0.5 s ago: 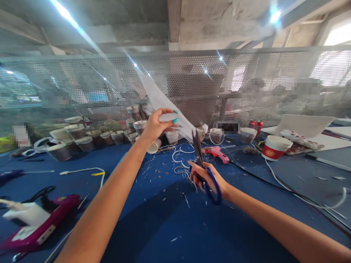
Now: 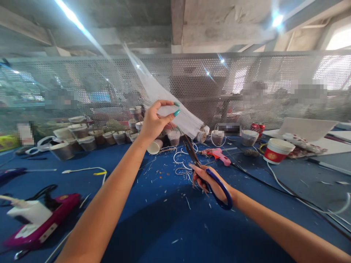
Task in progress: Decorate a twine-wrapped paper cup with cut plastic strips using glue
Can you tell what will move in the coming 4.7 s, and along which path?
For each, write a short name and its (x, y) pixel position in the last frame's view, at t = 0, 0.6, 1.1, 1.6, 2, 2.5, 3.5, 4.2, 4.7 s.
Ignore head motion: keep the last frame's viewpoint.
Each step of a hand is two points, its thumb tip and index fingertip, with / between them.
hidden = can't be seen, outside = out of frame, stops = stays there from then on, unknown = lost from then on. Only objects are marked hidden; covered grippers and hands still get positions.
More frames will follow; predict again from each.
translucent ribbed plastic sheet: (167, 106) (175, 110) (181, 114) (184, 113) (182, 111) (184, 112) (185, 113) (186, 116) (184, 116)
left hand: (176, 114)/(172, 104) (183, 116)/(181, 108) (189, 121)/(188, 113) (190, 122)/(189, 114) (191, 122)/(189, 113) (192, 123)/(191, 114) (192, 123)/(191, 113) (187, 119)/(189, 114) (184, 115)/(189, 113)
right hand: (195, 167)/(196, 179) (198, 165)/(196, 177) (199, 164)/(200, 175) (199, 163)/(199, 175) (200, 162)/(198, 174) (199, 162)/(198, 174) (200, 162)/(201, 176) (199, 161)/(204, 176) (199, 160)/(204, 176)

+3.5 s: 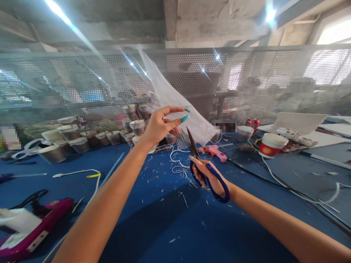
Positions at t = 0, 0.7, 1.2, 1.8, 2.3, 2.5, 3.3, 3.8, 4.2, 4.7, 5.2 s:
translucent ribbed plastic sheet: (178, 110) (179, 113) (178, 113) (178, 113) (185, 120) (187, 121) (192, 126) stops
left hand: (185, 120)/(184, 110) (181, 116)/(183, 111) (177, 112)/(183, 110) (177, 112)/(182, 109) (181, 117)/(187, 113) (186, 131)/(190, 117) (188, 140)/(195, 117) (188, 140)/(195, 118) (187, 141)/(196, 117) stops
right hand: (195, 160)/(197, 174) (194, 159)/(200, 174) (194, 158)/(200, 174) (194, 159)/(201, 174) (196, 158)/(201, 173) (197, 157)/(200, 171) (195, 160)/(200, 171) (196, 160)/(202, 172) (197, 161)/(200, 171) (196, 162)/(204, 174) (195, 162)/(204, 173)

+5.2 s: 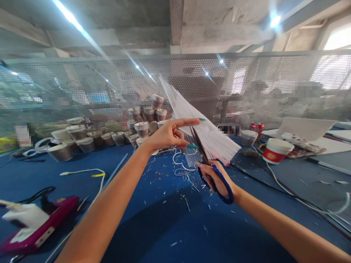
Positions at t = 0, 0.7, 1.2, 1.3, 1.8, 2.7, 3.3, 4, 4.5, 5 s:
translucent ribbed plastic sheet: (197, 130) (199, 130) (198, 130) (197, 129) (189, 131) (201, 135) (204, 134) (204, 133) (203, 133) (205, 134)
left hand: (189, 146)/(199, 122) (189, 145)/(199, 121) (191, 145)/(199, 120) (192, 142)/(198, 118) (187, 132)/(189, 118) (193, 141)/(198, 123) (193, 142)/(200, 122) (194, 144)/(199, 121) (193, 146)/(200, 122) (192, 146)/(199, 122)

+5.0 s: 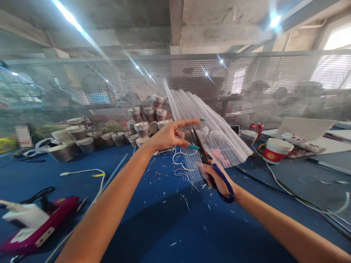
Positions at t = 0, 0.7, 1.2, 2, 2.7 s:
translucent ribbed plastic sheet: (205, 134) (207, 134) (207, 134) (197, 138) (206, 145)
left hand: (192, 146)/(198, 122) (191, 147)/(200, 122) (192, 147)/(200, 123) (189, 133)/(191, 121) (196, 145)/(201, 124)

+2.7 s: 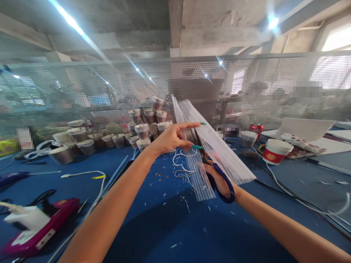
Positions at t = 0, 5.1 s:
left hand: (196, 147)/(201, 126) (191, 140)/(196, 120)

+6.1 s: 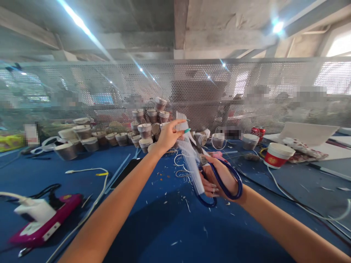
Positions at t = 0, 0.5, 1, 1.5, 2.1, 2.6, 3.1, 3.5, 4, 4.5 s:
translucent ribbed plastic sheet: (188, 150) (186, 146) (191, 152) (193, 150) (198, 151) (190, 150) (189, 150) (190, 150) (190, 152) (194, 155)
blue-handled scissors: (205, 163) (233, 168) (208, 161) (208, 163) (212, 159) (208, 163) (208, 164) (209, 163) (210, 163) (211, 160)
left hand: (186, 132)/(187, 121) (176, 126)/(176, 121) (185, 129)/(187, 122) (189, 135)/(191, 124) (194, 142)/(196, 118) (187, 139)/(188, 111) (186, 140)/(188, 110) (187, 141)/(189, 112) (186, 139)/(188, 111) (194, 146)/(198, 115)
right hand: (203, 156)/(209, 181) (232, 149)/(245, 192) (211, 152)/(207, 174) (210, 152)/(206, 174) (215, 152)/(207, 169) (216, 155)/(206, 177) (219, 159)/(207, 180) (219, 156)/(207, 179) (222, 155)/(208, 179) (219, 156)/(207, 176)

